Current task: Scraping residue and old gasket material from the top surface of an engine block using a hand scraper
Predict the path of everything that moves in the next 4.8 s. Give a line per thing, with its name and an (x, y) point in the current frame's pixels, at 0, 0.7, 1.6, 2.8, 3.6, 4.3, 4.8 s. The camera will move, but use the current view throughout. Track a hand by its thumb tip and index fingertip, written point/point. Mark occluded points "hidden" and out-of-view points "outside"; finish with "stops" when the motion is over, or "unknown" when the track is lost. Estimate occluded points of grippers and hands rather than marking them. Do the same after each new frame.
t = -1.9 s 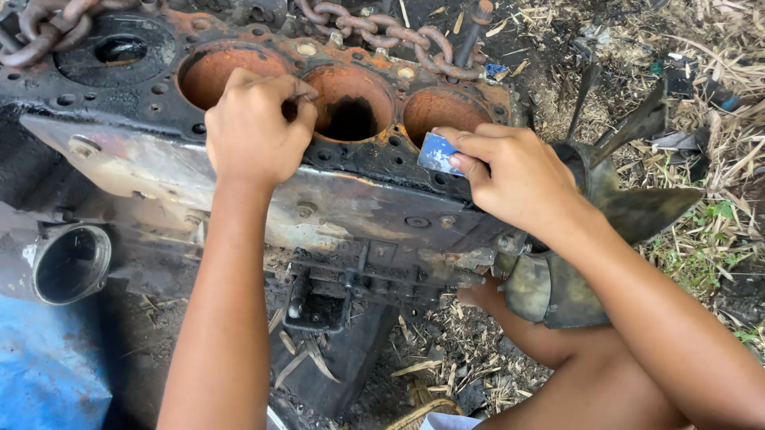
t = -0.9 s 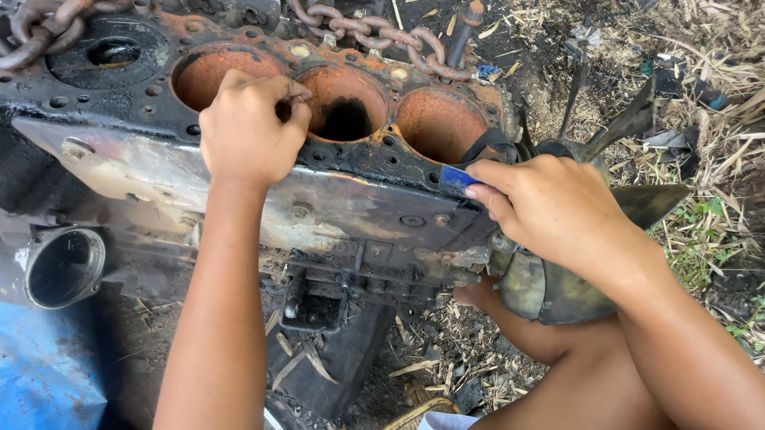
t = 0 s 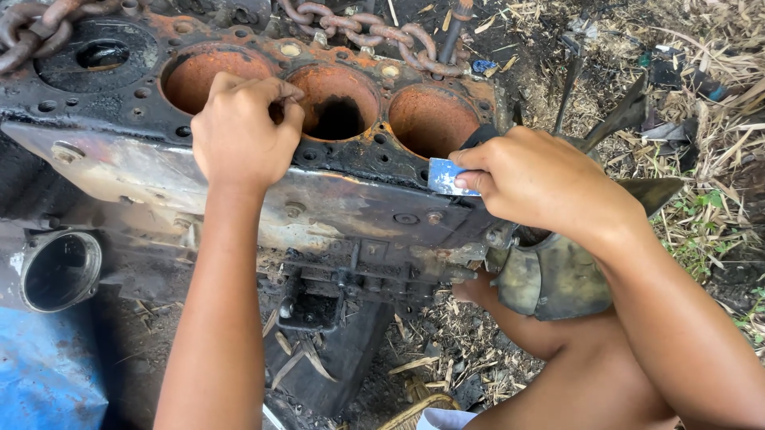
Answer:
blue metal hand scraper: (454, 178) (443, 180) (463, 192) (446, 252) (489, 214) (469, 214) (470, 214)
right hand: (473, 180)/(478, 189) (456, 190)/(446, 187) (479, 203)/(477, 197) (484, 257)/(427, 236) (484, 236)/(492, 186) (483, 227)/(466, 206) (487, 221)/(467, 202)

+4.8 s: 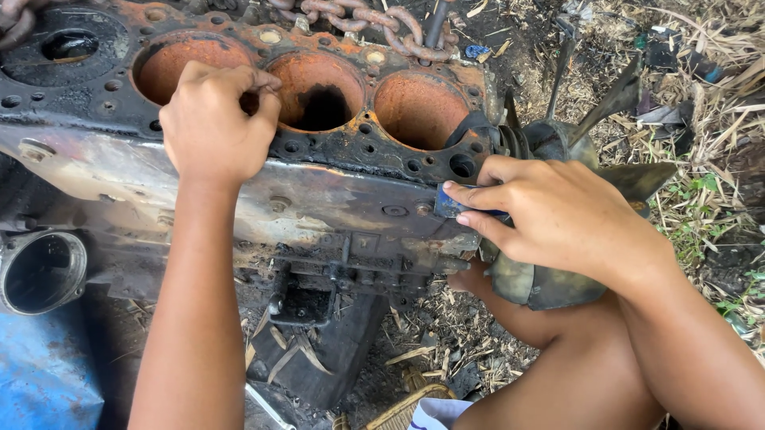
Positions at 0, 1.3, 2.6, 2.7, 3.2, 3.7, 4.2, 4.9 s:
blue metal hand scraper: (460, 205) (426, 196) (381, 191) (371, 190) (334, 177) (466, 211) (473, 214) (451, 201)
right hand: (478, 213)/(457, 193) (435, 207)/(416, 185) (394, 200)/(383, 180) (380, 201)/(366, 180) (339, 187)/(321, 159) (468, 225)/(449, 196) (473, 226)/(454, 202) (449, 215)/(440, 194)

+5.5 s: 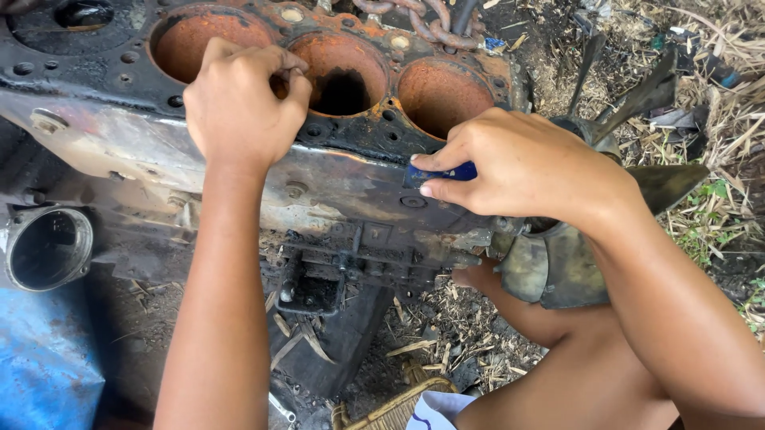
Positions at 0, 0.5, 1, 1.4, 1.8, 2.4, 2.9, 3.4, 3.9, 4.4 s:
blue metal hand scraper: (440, 174) (420, 178) (377, 169) (414, 179) (484, 206) (482, 197) (434, 179) (390, 170) (346, 157) (312, 138)
right hand: (441, 192)/(428, 164) (422, 192)/(412, 166) (386, 180)/(380, 156) (416, 184)/(404, 153) (481, 214)/(463, 189) (483, 207)/(465, 183) (434, 191)/(424, 168) (398, 181)/(393, 157) (356, 168)/(355, 143) (323, 147)/(328, 134)

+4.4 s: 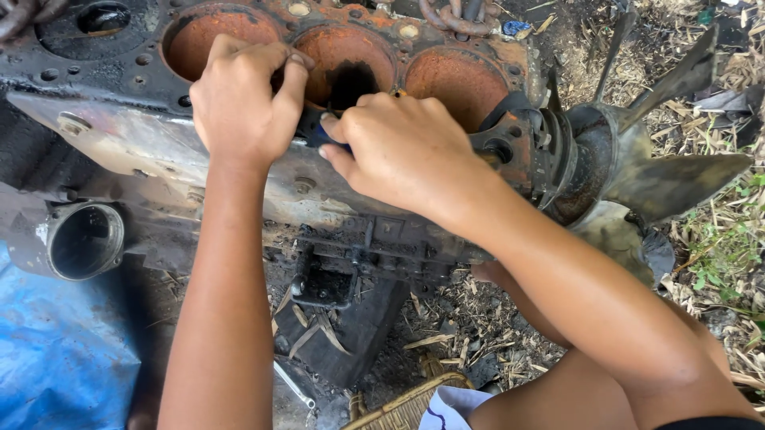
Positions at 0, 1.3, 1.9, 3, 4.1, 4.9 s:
blue metal hand scraper: (325, 137) (548, 195) (502, 192) (482, 175) (438, 137) (387, 119)
right hand: (337, 147)/(342, 132) (561, 227)/(531, 210) (515, 208)/(516, 188) (530, 192)/(468, 148) (491, 137)/(428, 127) (438, 124)/(394, 111)

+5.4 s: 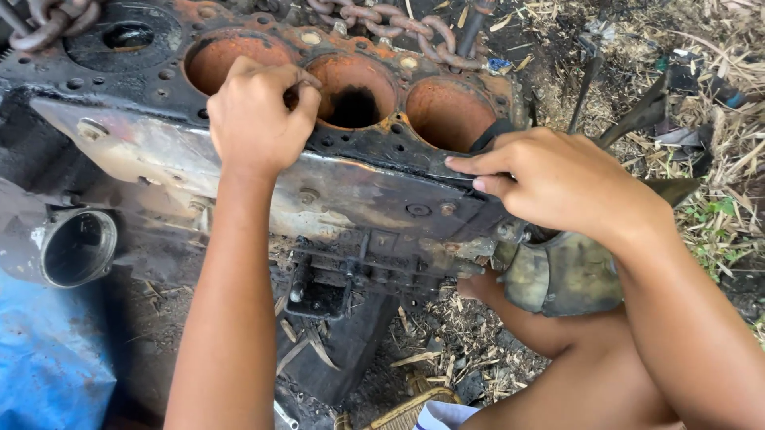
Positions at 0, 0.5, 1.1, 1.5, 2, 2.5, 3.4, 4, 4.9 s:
blue metal hand scraper: (472, 173) (423, 150) (405, 138) (434, 168) (399, 146) (384, 139) (380, 142) (361, 124) (397, 160)
left hand: (303, 88)/(298, 85) (300, 88)/(301, 89) (303, 88)/(303, 88) (298, 88)/(301, 90) (304, 98)/(307, 95) (299, 95)/(303, 93) (301, 104)/(301, 102) (295, 104)/(295, 106) (287, 100)/(287, 103)
right hand: (498, 184)/(461, 165) (484, 160)/(430, 143) (450, 149)/(417, 138) (494, 177)/(444, 162) (443, 152)/(409, 148) (436, 142)/(399, 133) (426, 144)/(393, 137) (392, 133)/(373, 122) (444, 173)/(403, 153)

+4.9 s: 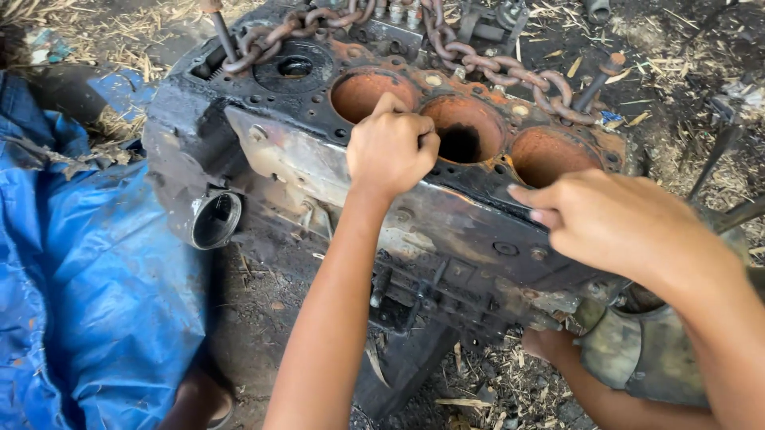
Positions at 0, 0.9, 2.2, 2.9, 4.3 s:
blue metal hand scraper: (516, 202) (543, 212) (587, 256) (666, 249) (604, 258)
right hand: (565, 222)/(523, 196) (566, 243)/(541, 194) (633, 320)/(585, 254) (678, 282)/(678, 252) (633, 282)/(650, 288)

